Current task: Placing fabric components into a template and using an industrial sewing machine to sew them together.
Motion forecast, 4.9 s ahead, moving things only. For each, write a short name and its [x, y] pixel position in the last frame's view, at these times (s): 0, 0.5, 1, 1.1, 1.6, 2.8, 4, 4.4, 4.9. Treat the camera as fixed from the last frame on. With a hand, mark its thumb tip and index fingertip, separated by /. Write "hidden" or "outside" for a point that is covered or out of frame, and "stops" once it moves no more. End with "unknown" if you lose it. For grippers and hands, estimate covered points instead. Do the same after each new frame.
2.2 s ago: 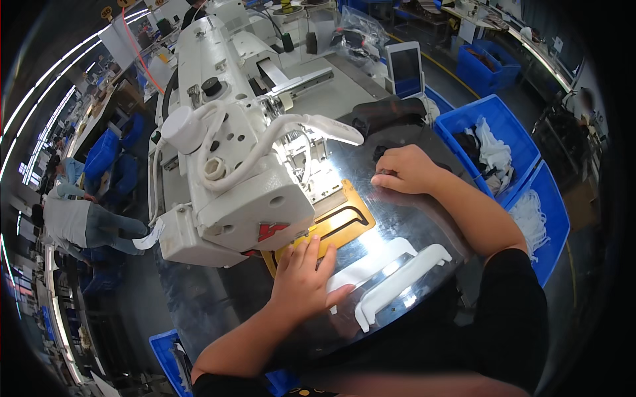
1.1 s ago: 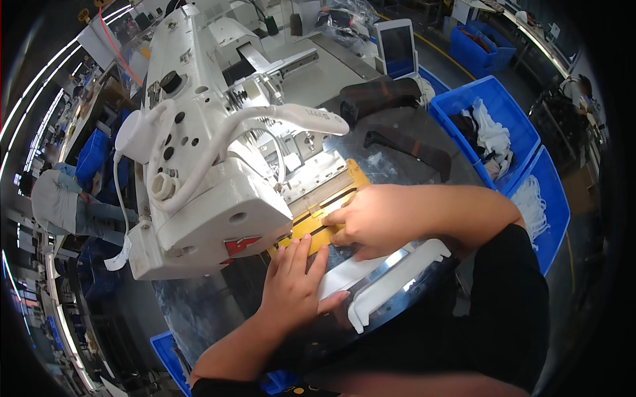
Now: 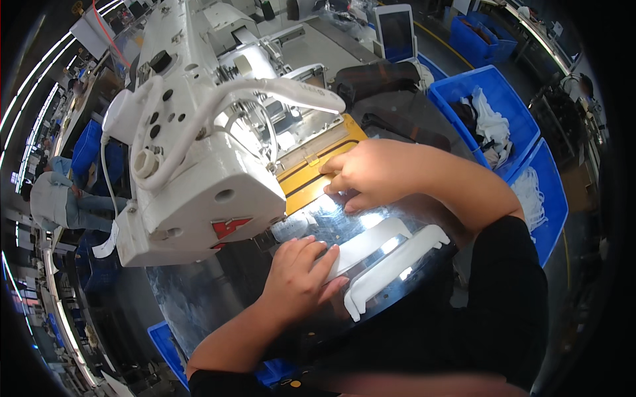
yellow hinged sewing template: [310, 171] [311, 179] [310, 185] [309, 187] [299, 189] [266, 229] [263, 231] [259, 238] [262, 238]
left hand: [340, 279]/[336, 250] [326, 259]/[298, 227] [310, 262]/[282, 226] [309, 266]/[282, 229] [300, 264]/[273, 224] [299, 265]/[271, 223] [300, 265]/[271, 221] [303, 269]/[276, 228] [312, 279]/[293, 238]
right hand: [354, 209]/[335, 193] [359, 205]/[336, 191] [360, 210]/[338, 199] [361, 213]/[340, 202] [347, 210]/[334, 201] [326, 221]/[305, 216] [327, 216]/[303, 210] [326, 212]/[310, 204] [322, 200]/[320, 196]

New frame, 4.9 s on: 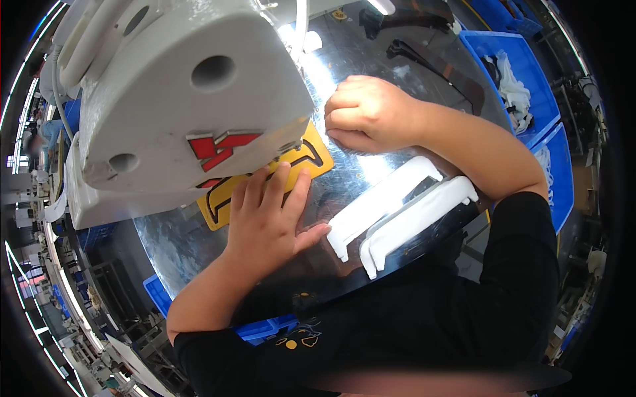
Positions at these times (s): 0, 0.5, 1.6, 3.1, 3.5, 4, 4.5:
yellow hinged sewing template: [264, 175] [305, 161] [336, 146] [369, 134] [376, 126] [358, 105] [358, 105]
dark curved fabric piece: hidden hidden hidden [359, 123] [368, 112] [353, 191] [146, 293]
left hand: [320, 224]/[302, 176] [334, 224]/[324, 176] [333, 225]/[324, 177] [334, 220]/[324, 171] [337, 217]/[322, 166] [300, 216]/[296, 200] [151, 325]/[158, 321]
right hand: [337, 133]/[336, 127] [351, 143]/[351, 126] [369, 126]/[369, 118] [390, 129]/[394, 110] [420, 102]/[428, 94] [410, 169]/[411, 162] [397, 144]/[391, 132]

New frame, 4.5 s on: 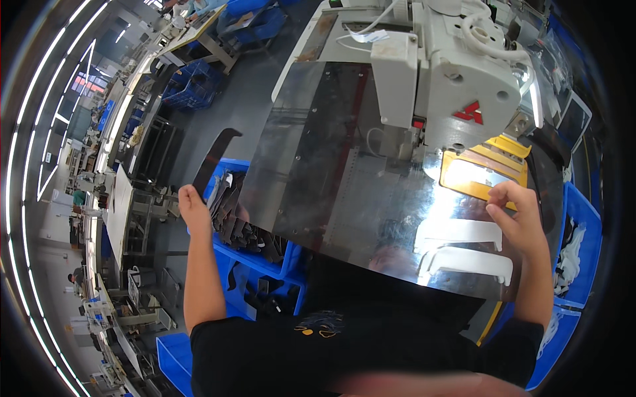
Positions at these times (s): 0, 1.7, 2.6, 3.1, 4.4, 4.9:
bundle of white fabric strips: hidden hidden [524, 341] [540, 366] [386, 161] [336, 166]
left hand: [189, 185]/[195, 188] [412, 202]/[421, 195] [398, 188]/[405, 173] [412, 196]/[411, 180] [282, 154]/[321, 154] [323, 180]/[308, 151]
right hand: [491, 209]/[493, 198] [560, 321]/[557, 327] [518, 345]/[525, 338] [538, 360]/[540, 359] [355, 149]/[347, 138] [353, 147]/[366, 128]

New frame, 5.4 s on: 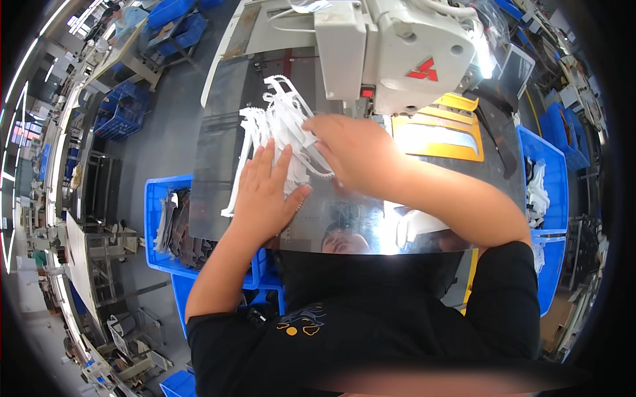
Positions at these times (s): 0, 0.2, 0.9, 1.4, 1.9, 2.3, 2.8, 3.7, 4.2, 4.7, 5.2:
bundle of white fabric strips: [278, 144] [279, 118] [296, 142] stops
thin white notched strip: hidden [358, 145] [427, 127] [425, 130] [425, 137] [426, 137] [427, 135] [424, 132] [435, 131] stops
white curved fabric piece: [402, 210] [402, 210] [402, 210] [402, 210] [402, 210] [402, 210] [402, 210] [421, 204] [425, 189] [423, 190] [415, 183]
left hand: [306, 189]/[287, 147] [298, 164]/[281, 126] [398, 184]/[399, 141] [384, 186]/[383, 144] [384, 188]/[381, 147] [380, 188]/[374, 147] [385, 186]/[382, 150] [392, 203]/[390, 186] [394, 191]/[395, 180] [408, 194]/[396, 187] [410, 185]/[403, 183]
right hand: [324, 146]/[310, 125] [384, 158]/[374, 146] [451, 133]/[448, 119] [456, 137]/[471, 137] [459, 148]/[474, 143] [459, 151]/[473, 141] [464, 151]/[467, 140] [446, 157]/[449, 148] [479, 122]/[483, 114] [432, 198]/[426, 174] [429, 185]/[436, 184]

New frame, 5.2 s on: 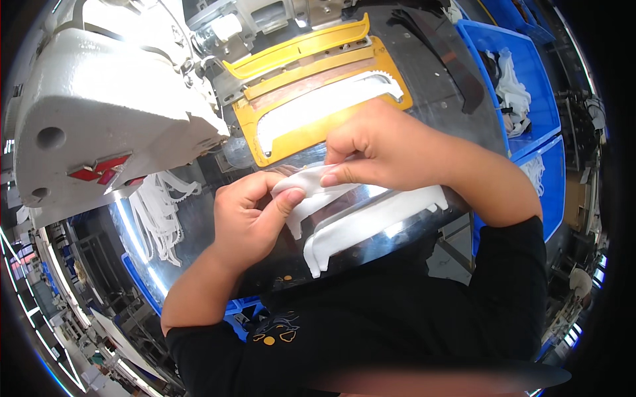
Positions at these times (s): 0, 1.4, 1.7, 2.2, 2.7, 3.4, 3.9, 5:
white curved fabric piece: [316, 181] [309, 109] [306, 111] [304, 112] [324, 104] [320, 110] [323, 108] [274, 126]
dark curved fabric piece: [445, 55] [445, 55] [445, 55] [445, 55] hidden hidden hidden [338, 99]
left hand: [302, 194]/[297, 191] [288, 190]/[275, 160] [288, 190]/[274, 150] [297, 191]/[275, 138] [295, 195]/[274, 137] [294, 201]/[269, 144] [296, 198]/[271, 146] [286, 186]/[273, 165]
right hand: [329, 185]/[343, 174] [297, 116]/[310, 102] [298, 118]/[309, 102] [297, 121]/[309, 101] [369, 90]/[389, 88] [371, 96]/[398, 97] [408, 104]/[397, 97] [335, 88]/[338, 87]

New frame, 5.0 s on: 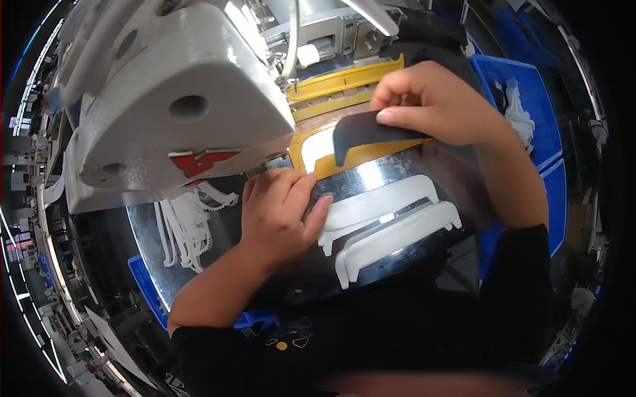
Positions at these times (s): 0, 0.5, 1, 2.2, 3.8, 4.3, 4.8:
yellow hinged sewing template: [350, 114] [350, 114] [350, 114] [350, 114] [350, 131] [315, 143] [311, 144]
dark curved fabric piece: [378, 128] [340, 140] [335, 144] [365, 133] hidden hidden hidden
left hand: [323, 202]/[314, 182] [318, 196]/[310, 172] [318, 200]/[314, 170] [321, 206]/[300, 177] [347, 204]/[335, 165] [348, 204]/[332, 161] [350, 207]/[329, 162]
right hand: [381, 118]/[381, 117] [337, 133]/[344, 126] [337, 138]/[349, 127] [433, 133]/[431, 127] [417, 77]/[421, 87] [413, 91]/[415, 93] [404, 115]/[405, 107]

